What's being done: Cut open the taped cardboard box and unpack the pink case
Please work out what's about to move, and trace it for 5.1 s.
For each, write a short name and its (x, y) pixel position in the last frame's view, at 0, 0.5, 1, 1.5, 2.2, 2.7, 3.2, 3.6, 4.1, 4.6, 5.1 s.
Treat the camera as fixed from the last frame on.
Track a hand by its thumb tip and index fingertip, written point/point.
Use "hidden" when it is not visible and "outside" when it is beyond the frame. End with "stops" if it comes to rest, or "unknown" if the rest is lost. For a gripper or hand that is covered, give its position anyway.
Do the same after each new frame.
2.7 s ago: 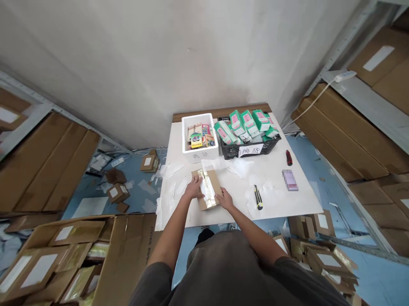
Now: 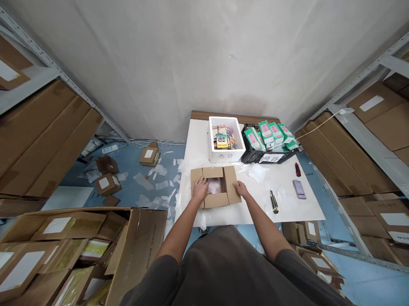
cardboard box: (215, 187) (213, 191) (212, 183) (215, 185) (202, 183) stops
pink case: (215, 186) (215, 186) (215, 186) (211, 183) (216, 179) (243, 182) (241, 186) (249, 185) (251, 189) (246, 185) (243, 186)
clear bubble wrap sheet: (214, 187) (214, 187) (214, 187) (209, 185) (205, 180) (241, 187) (239, 190) (242, 189) (242, 192) (242, 191) (247, 192)
left hand: (211, 192)/(211, 182) (210, 214)/(212, 196) (209, 208)/(210, 209) (210, 207)/(210, 206) (200, 202)/(203, 205) (198, 202)/(203, 195) (232, 196)/(231, 191) (228, 197)/(228, 192) (229, 198)/(226, 192) (229, 199)/(225, 192) (234, 194)/(233, 189)
right hand: (233, 183)/(233, 183) (228, 185)/(226, 181) (216, 176)/(213, 166) (209, 188)/(215, 180) (219, 179)/(222, 173) (245, 187)/(246, 184) (237, 193)/(237, 189) (251, 187)/(250, 188) (253, 196)/(253, 192) (256, 190)/(255, 191) (258, 193)/(257, 189)

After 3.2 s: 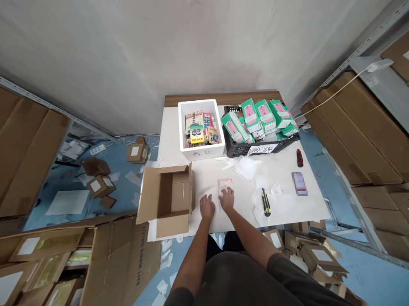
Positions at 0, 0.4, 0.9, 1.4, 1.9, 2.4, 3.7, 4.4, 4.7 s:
pink case: (225, 187) (233, 189) (238, 190) (231, 187) (228, 187) (228, 185) (217, 173) (220, 178) (213, 180)
clear bubble wrap sheet: (219, 196) (222, 196) (224, 197) (224, 197) (229, 197) (221, 201) stops
left hand: (212, 202)/(213, 195) (209, 202)/(210, 195) (210, 203)/(208, 196) (211, 204)/(207, 195) (216, 199)/(216, 192) (223, 190)/(222, 187) (216, 197)/(209, 175) (216, 208)/(207, 174) (208, 205)/(197, 175)
right hand: (221, 195)/(221, 191) (234, 191)/(234, 192) (238, 199)/(240, 194) (241, 194)/(241, 194) (243, 197)/(243, 191) (234, 192)/(234, 189) (221, 202)/(221, 183) (238, 204)/(236, 181) (230, 198)/(226, 176)

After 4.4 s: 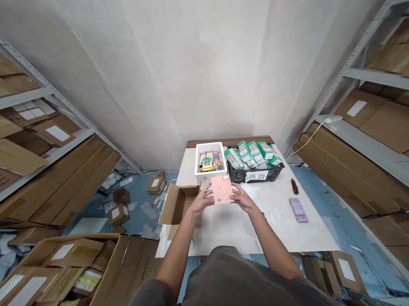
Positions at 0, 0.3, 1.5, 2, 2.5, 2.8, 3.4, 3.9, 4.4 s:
cardboard box: (181, 209) (181, 209) (181, 209) (181, 209) (181, 209) (181, 209) (186, 212) (192, 205) (230, 197)
pink case: (222, 190) (217, 193) (211, 164) stops
clear bubble wrap sheet: (223, 218) (223, 218) (223, 218) (228, 223) (228, 211) (209, 197) (183, 209) (187, 205) (231, 197)
left hand: (215, 199)/(212, 181) (210, 199)/(206, 183) (215, 187)/(214, 179) (217, 232)/(213, 222) (228, 221)/(229, 217) (202, 212)/(204, 205) (175, 235)/(177, 220) (176, 227)/(177, 228) (218, 224)/(220, 224)
right hand: (230, 197)/(230, 185) (225, 195)/(224, 183) (230, 190)/(232, 186) (246, 231)/(245, 221) (233, 219)/(234, 217) (213, 202)/(215, 199) (189, 220)/(190, 207) (199, 227)/(196, 226) (242, 229)/(238, 227)

